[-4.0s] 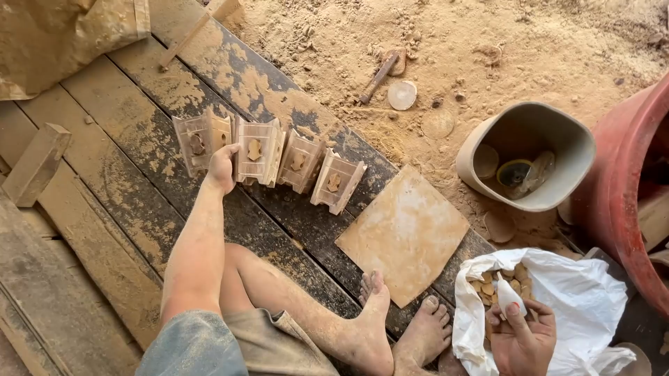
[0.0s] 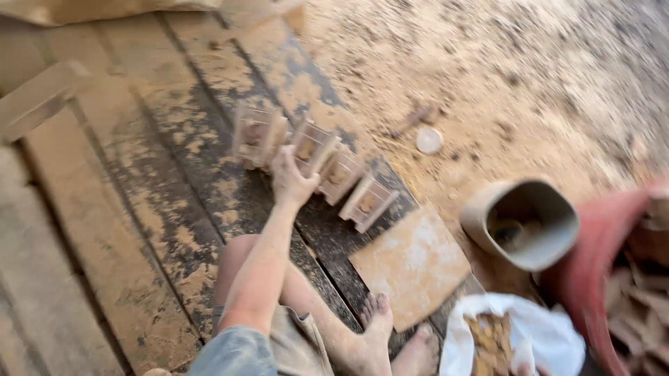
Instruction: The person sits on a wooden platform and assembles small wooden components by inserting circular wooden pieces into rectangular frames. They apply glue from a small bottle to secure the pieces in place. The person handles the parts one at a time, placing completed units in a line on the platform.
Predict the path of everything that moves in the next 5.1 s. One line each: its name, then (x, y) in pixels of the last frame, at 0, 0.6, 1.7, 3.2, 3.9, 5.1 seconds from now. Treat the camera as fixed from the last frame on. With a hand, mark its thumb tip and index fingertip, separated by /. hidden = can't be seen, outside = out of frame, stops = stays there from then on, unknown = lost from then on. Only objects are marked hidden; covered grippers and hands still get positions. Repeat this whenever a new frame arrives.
carved wooden frame with ornament: (310, 148) (330, 157) stops
small white glue bottle: (524, 357) outside outside hidden outside outside
small flat wooden ornament piece: hidden hidden (512, 330) outside hidden (595, 354)
left hand: (315, 174)/(293, 147) (457, 294)/(468, 283) (513, 332)/(512, 326) (491, 307)/(492, 290) (588, 367)/(625, 317) (597, 365)/(565, 289)
right hand: (512, 368)/(526, 363) outside outside outside outside (569, 354)/(609, 352)

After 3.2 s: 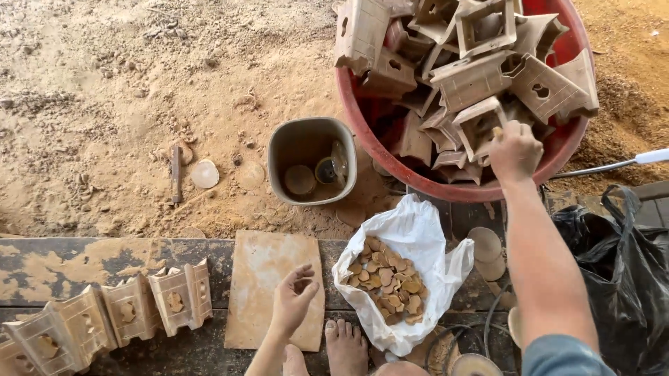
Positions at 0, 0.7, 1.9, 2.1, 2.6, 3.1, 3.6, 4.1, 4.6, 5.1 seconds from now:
carved hollow wooden frame: (483, 127) (369, 276) (292, 300) (285, 305) (290, 313) (290, 312) (289, 310) (295, 304) stops
small flat wooden ornament piece: (498, 133) hidden (327, 301) (330, 308) (325, 305) (320, 310) (321, 306) (331, 292) (343, 289) (314, 306)
left hand: (317, 284)/(312, 266) (348, 304)/(342, 227) (302, 337)/(279, 261) (303, 343)/(268, 260) (308, 336)/(281, 259) (307, 305)/(289, 251) (303, 299)/(283, 250) (307, 300)/(279, 256) (306, 297)/(275, 256) (301, 298)/(277, 254)
right hand: (501, 128)/(503, 135) (443, 237)/(445, 256) (311, 324)/(334, 287) (309, 333)/(344, 279) (323, 327)/(337, 292) (321, 335)/(335, 294) (327, 321)/(330, 292) (330, 311)/(337, 306) (353, 303)/(356, 310) (320, 320)/(326, 315)

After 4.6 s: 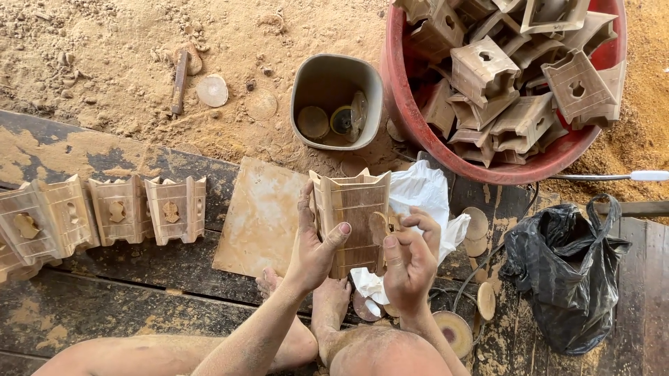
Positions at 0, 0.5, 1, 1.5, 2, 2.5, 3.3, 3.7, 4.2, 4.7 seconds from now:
small white glue bottle: (373, 307) (373, 307) (373, 307) (373, 307) (373, 307) (373, 307) (373, 307) (376, 309) (402, 260) (359, 230)
carved hollow wooden frame: (351, 221) (350, 221) (351, 219) (349, 222) (354, 220) (354, 223) (317, 219) (318, 228) stops
small flat wooden ornament piece: (382, 225) (354, 233) (353, 230) (351, 225) (356, 226) (352, 236) (310, 228) (309, 239) (319, 237) (317, 240)
left hand: (345, 224)/(313, 181) (339, 224)/(312, 181) (347, 238)/(319, 179) (347, 225)/(308, 172) (350, 232)/(316, 180) (347, 242)/(335, 188) (313, 213)/(318, 217) (316, 239)/(324, 231) (321, 240)/(289, 186) (313, 246)/(278, 191)
right hand: (391, 238)/(389, 247) (357, 247)/(367, 243) (352, 244)/(369, 242) (386, 243)/(401, 229) (354, 244)/(368, 221) (357, 252)/(364, 240) (372, 326)/(391, 304) (363, 308)/(377, 306) (386, 272)/(405, 250) (375, 232)/(371, 219)

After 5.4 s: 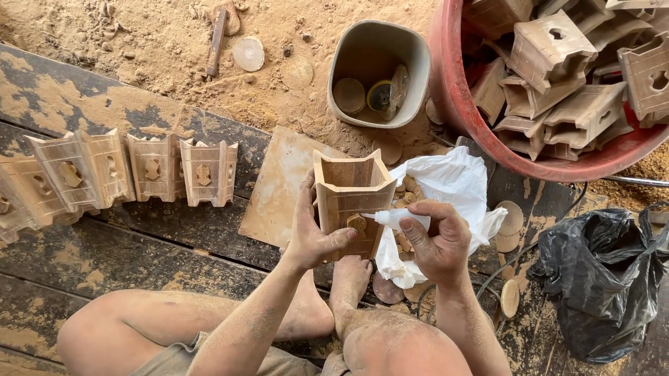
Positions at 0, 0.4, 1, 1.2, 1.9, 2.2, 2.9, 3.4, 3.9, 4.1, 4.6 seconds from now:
small white glue bottle: (399, 219) (397, 217) (398, 221) (391, 221) (393, 221) (395, 225) (419, 216) (440, 207) (413, 223) (401, 219) (395, 216)
carved hollow wooden frame: (353, 207) (352, 206) (340, 203) (340, 204) (343, 203) (344, 203) (353, 209) (375, 208) (358, 186) (355, 187) (352, 188)
small flat wooden ornament piece: (356, 225) (355, 223) (343, 213) (342, 212) (343, 211) (343, 209) (352, 215) (381, 212) (377, 182) stops
left hand: (354, 233)/(317, 165) (353, 232)/(316, 163) (345, 215)/(328, 175) (344, 211)/(331, 177) (343, 215)/(334, 190) (344, 219)/(340, 200) (352, 215)/(340, 187) (374, 248)/(328, 166) (378, 223)/(314, 169) (380, 224)/(315, 171) (381, 224)/(307, 170)
right hand: (402, 220)/(413, 210) (401, 218)/(412, 210) (398, 219)/(413, 211) (392, 222)/(406, 215) (392, 220)/(408, 213) (395, 225)/(414, 216) (432, 219)/(450, 209) (455, 213)/(472, 204) (408, 234)/(440, 229) (394, 229)/(424, 227) (385, 221)/(413, 223)

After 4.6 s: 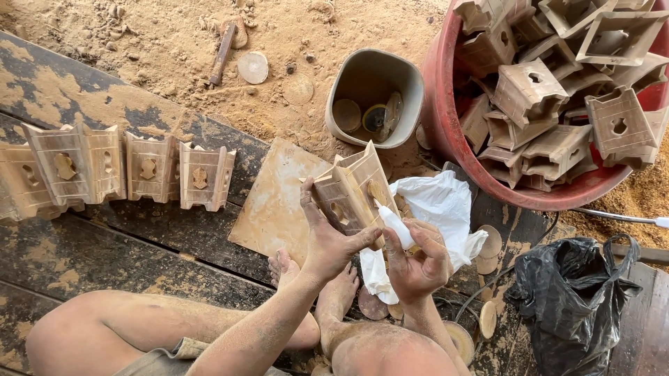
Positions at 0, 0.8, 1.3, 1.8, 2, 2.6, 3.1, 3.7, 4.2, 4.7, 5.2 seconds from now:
small white glue bottle: (394, 226) (389, 224) (401, 231) (406, 233) (416, 233) (441, 243) (412, 238) (425, 263) (395, 322) stops
carved hollow wooden frame: (352, 197) (351, 197) (349, 195) (352, 198) (350, 198) (255, 188) (147, 164) (152, 167) stops
small flat wooden ornament piece: (376, 194) (375, 192) (368, 191) (364, 193) (356, 192) (259, 188) (145, 163) (147, 170) stops
left hand: (380, 232)/(310, 178) (379, 228)/(310, 179) (381, 228)/(311, 179) (371, 227)/(309, 182) (356, 222)/(311, 186) (248, 214)/(224, 174) (130, 184)/(123, 163) (133, 181)/(133, 173) (332, 227)/(336, 217) (397, 234)/(409, 232) (404, 224)/(411, 212)
right hand: (384, 230)/(411, 233) (374, 223)/(401, 231) (389, 231)/(414, 238) (393, 233)/(420, 238) (405, 233)/(433, 236) (452, 245)/(459, 242) (419, 240)/(431, 238) (422, 264)/(441, 256) (373, 319)/(379, 311) (378, 343)/(385, 324) (393, 338)/(399, 328)

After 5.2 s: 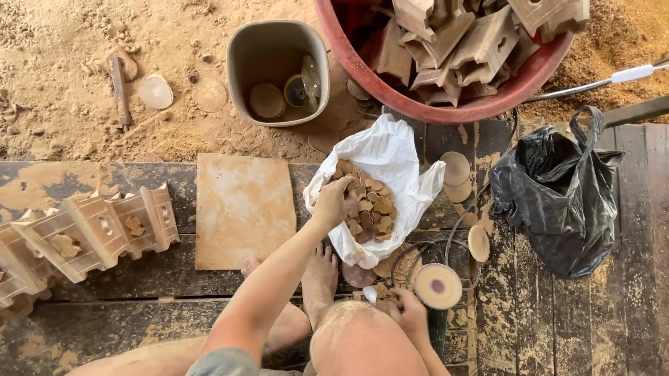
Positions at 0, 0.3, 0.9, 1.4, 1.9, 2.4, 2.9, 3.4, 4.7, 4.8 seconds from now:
pale hollow wooden frame: (426, 13) (426, 13) (426, 13) (404, 50) (289, 204) (277, 213) (279, 216) (275, 217) (278, 221) (279, 222)
small flat brown wooden piece: (350, 186) (377, 223) hidden hidden hidden (322, 222) (299, 212) (297, 217) (299, 224) (304, 224)
left hand: (351, 193)/(354, 179) (370, 226)/(373, 214) (334, 210)/(326, 185) (320, 182)/(299, 157) (281, 193)/(251, 186) (273, 228)/(249, 169) (304, 223)/(264, 188) (297, 222)/(261, 184) (295, 226)/(259, 190) (299, 226)/(261, 190)
right hand: (388, 303)/(391, 290) (378, 231)/(390, 210) (403, 50)/(408, 53) (402, 95)/(405, 111) (308, 248)/(312, 250) (322, 225)/(326, 214) (301, 215)/(305, 212) (307, 231)/(311, 213) (305, 235)/(310, 228) (313, 232)/(316, 230)

